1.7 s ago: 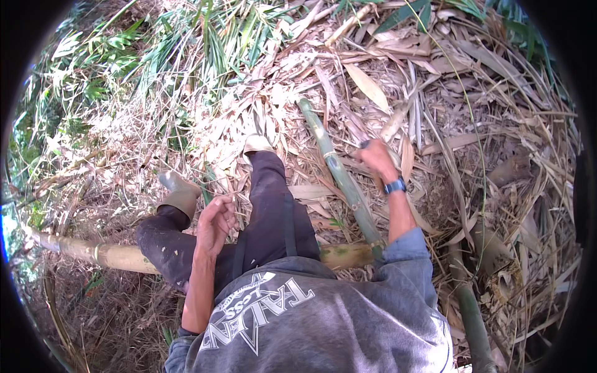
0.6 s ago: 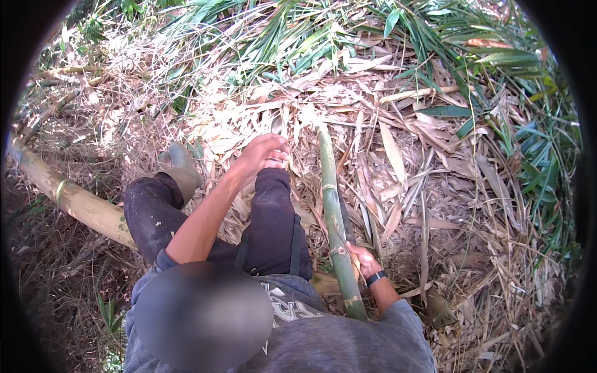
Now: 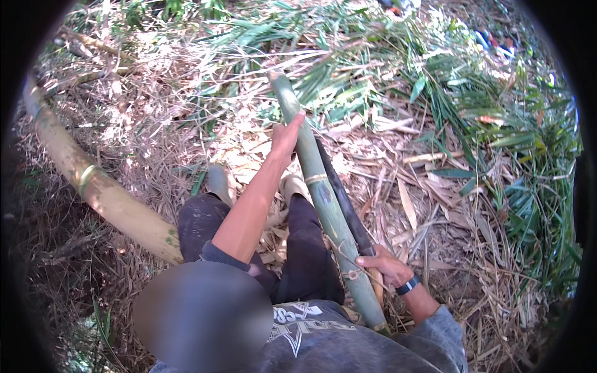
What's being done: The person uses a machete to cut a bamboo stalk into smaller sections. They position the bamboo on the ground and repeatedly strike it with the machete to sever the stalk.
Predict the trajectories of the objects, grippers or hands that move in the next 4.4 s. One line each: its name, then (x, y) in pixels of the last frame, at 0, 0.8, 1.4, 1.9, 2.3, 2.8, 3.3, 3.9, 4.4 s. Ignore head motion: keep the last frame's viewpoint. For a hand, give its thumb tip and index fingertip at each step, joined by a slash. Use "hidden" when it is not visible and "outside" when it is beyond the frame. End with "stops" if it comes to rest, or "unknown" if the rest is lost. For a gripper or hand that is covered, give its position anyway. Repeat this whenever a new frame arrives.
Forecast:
machete with wooden handle: (349, 211) (269, 168) (309, 138) (235, 175) (261, 177) (244, 184) (275, 172) (357, 238) (371, 220)
curved green bamboo stalk: (332, 216) (88, 204) (89, 248) (216, 229) (255, 211) (251, 213) (154, 226) (119, 301) (153, 278)
left hand: (302, 114)/(302, 127) (29, 239)/(40, 185) unknown
right hand: (357, 260)/(349, 253) (306, 221)/(293, 205) (322, 227)/(319, 194) (302, 218)/(308, 187) (313, 214)/(322, 185) (302, 208)/(296, 183) (327, 221)/(334, 197) (350, 249)/(354, 237) (351, 248)/(354, 241)

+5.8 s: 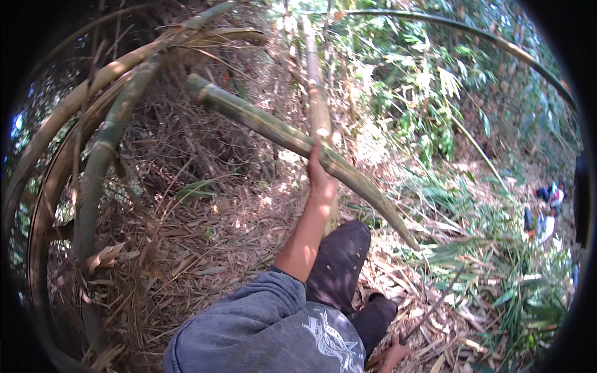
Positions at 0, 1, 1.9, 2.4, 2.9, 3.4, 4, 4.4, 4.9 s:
machete with wooden handle: (427, 315) (432, 315) (425, 340) (428, 332) (433, 318) (432, 332) (428, 336) stops
curved green bamboo stalk: (312, 149) (324, 139) (348, 197) (337, 187) (339, 152) (427, 188) (501, 145) (470, 182) (487, 157)
left hand: (313, 142)/(324, 141) (289, 112)/(300, 116) (302, 158)/(313, 172) (282, 152)/(296, 154) (229, 114)/(276, 94) (356, 121)/(394, 119) unknown
right hand: (395, 334)/(400, 331) (397, 332)/(401, 329) (402, 339)/(401, 339) (401, 337)/(401, 336) (399, 326)/(401, 324) (398, 340)/(400, 337) (398, 344)/(399, 340) stops

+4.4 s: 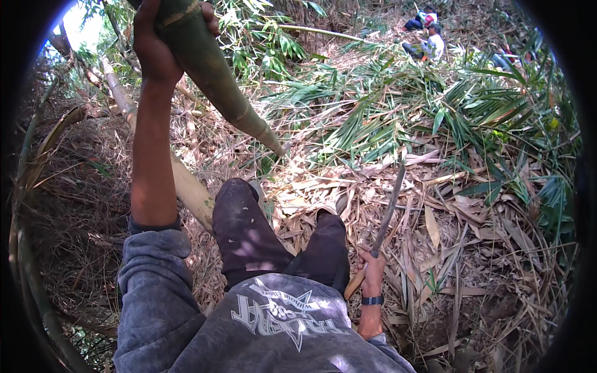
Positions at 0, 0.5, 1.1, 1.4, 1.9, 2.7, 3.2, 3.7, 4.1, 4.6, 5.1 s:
machete with wooden handle: (386, 222) (388, 217) (385, 212) (385, 217) (358, 183) (331, 137) (275, 106) (240, 161) (325, 179) (387, 223) (390, 247)
curved green bamboo stalk: (213, 75) (150, 56) outside (221, 101) (261, 180) (260, 204) (225, 190) (201, 200) (266, 181) (310, 170) (344, 151)
right hand: (362, 251)/(362, 247) (364, 246)/(365, 241) (366, 241)/(366, 236) (363, 244)/(361, 238) (352, 189)/(342, 189) (330, 157)/(321, 164) (277, 125)/(273, 134) (233, 135)/(232, 144) (338, 150)/(332, 157) (401, 211)/(394, 208) (380, 251)/(376, 253)

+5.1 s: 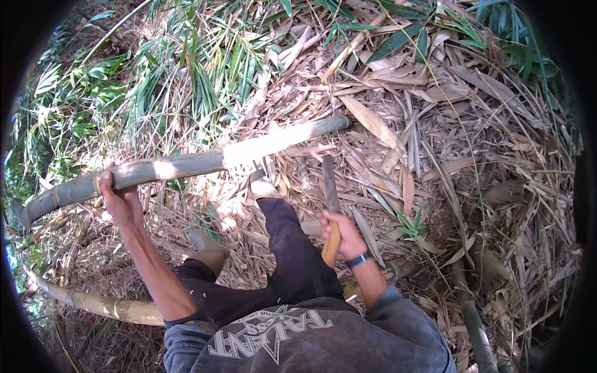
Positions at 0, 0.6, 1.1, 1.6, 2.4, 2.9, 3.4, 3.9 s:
machete with wooden handle: (332, 196) (319, 152) (307, 147) (308, 157) (306, 155) (308, 149) (191, 173) (102, 265)
curved green bamboo stalk: (191, 164) (192, 169) (189, 164) (190, 174) (187, 178) (182, 206) (165, 330) (168, 331)
left hand: (107, 175)/(113, 163) (84, 215)/(96, 180) (80, 224)/(94, 184) (84, 229)/(96, 199) (93, 232)/(104, 209) (91, 272)/(102, 250) outside/(163, 364) outside/(213, 371)
right hand: (325, 211)/(322, 214) (325, 196)/(330, 191) (316, 191)/(320, 187) (315, 199)/(320, 196) (313, 198)/(319, 198) (293, 177)/(294, 179) (186, 201)/(192, 198) (125, 278)/(127, 273)

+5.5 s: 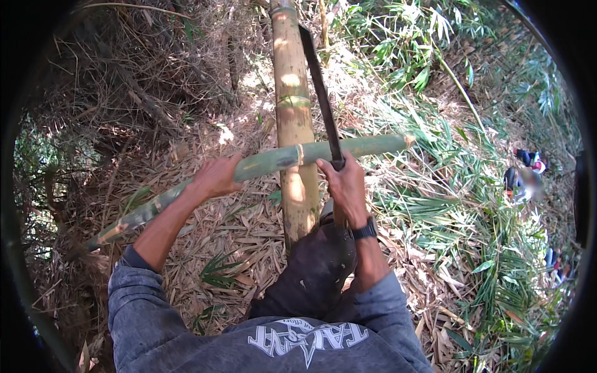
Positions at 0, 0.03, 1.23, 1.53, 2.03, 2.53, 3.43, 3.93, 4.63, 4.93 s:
machete with wooden handle: (327, 117) (331, 116) (315, 122) (309, 118) (349, 112) (320, 145) (315, 143) (322, 127) (342, 98) (361, 98)
curved green bamboo stalk: (257, 165) (258, 163) (259, 149) (258, 150) (258, 150) (261, 148) (259, 148) (260, 134) stops
left hand: (239, 187)/(235, 164) (240, 185)/(236, 162) (243, 173)/(244, 153) (243, 173)/(245, 153) (245, 174)/(247, 154) (246, 173)/(248, 153) (244, 170)/(244, 152) (249, 155)/(243, 136) stops
right hand: (320, 161)/(331, 155) (323, 165)/(332, 160) (321, 179)/(324, 183) (318, 175)/(322, 181) (335, 178)/(334, 181) (330, 178)/(332, 185) (326, 184)/(331, 191) (333, 171)/(336, 173) (341, 160)/(340, 163) (346, 155)/(343, 160)

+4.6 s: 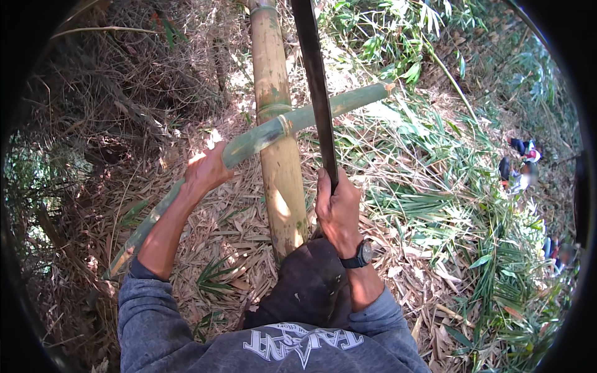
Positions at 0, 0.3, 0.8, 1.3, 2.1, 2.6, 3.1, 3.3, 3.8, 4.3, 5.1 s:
machete with wooden handle: (321, 107) (343, 105) (317, 113) (303, 137) (302, 140) (312, 127) (309, 132) (307, 140) (307, 142) (302, 148) (315, 118)
left hand: (228, 174)/(223, 150) (230, 174)/(222, 152) (231, 175)/(222, 153) (231, 173)/(223, 153) (231, 175)/(224, 155) (227, 177)/(219, 157) (226, 179)/(218, 158) (228, 179)/(220, 157) (228, 179)/(219, 160) stops
right hand: (322, 175)/(323, 178) (328, 168)/(326, 174) (317, 176)/(320, 182) (316, 183)/(322, 186) (318, 182)/(323, 186) (322, 176)/(322, 175) (320, 178)/(321, 181) (318, 179)/(322, 183) (320, 176)/(320, 180) (313, 188)/(318, 191) (311, 179)/(316, 173)

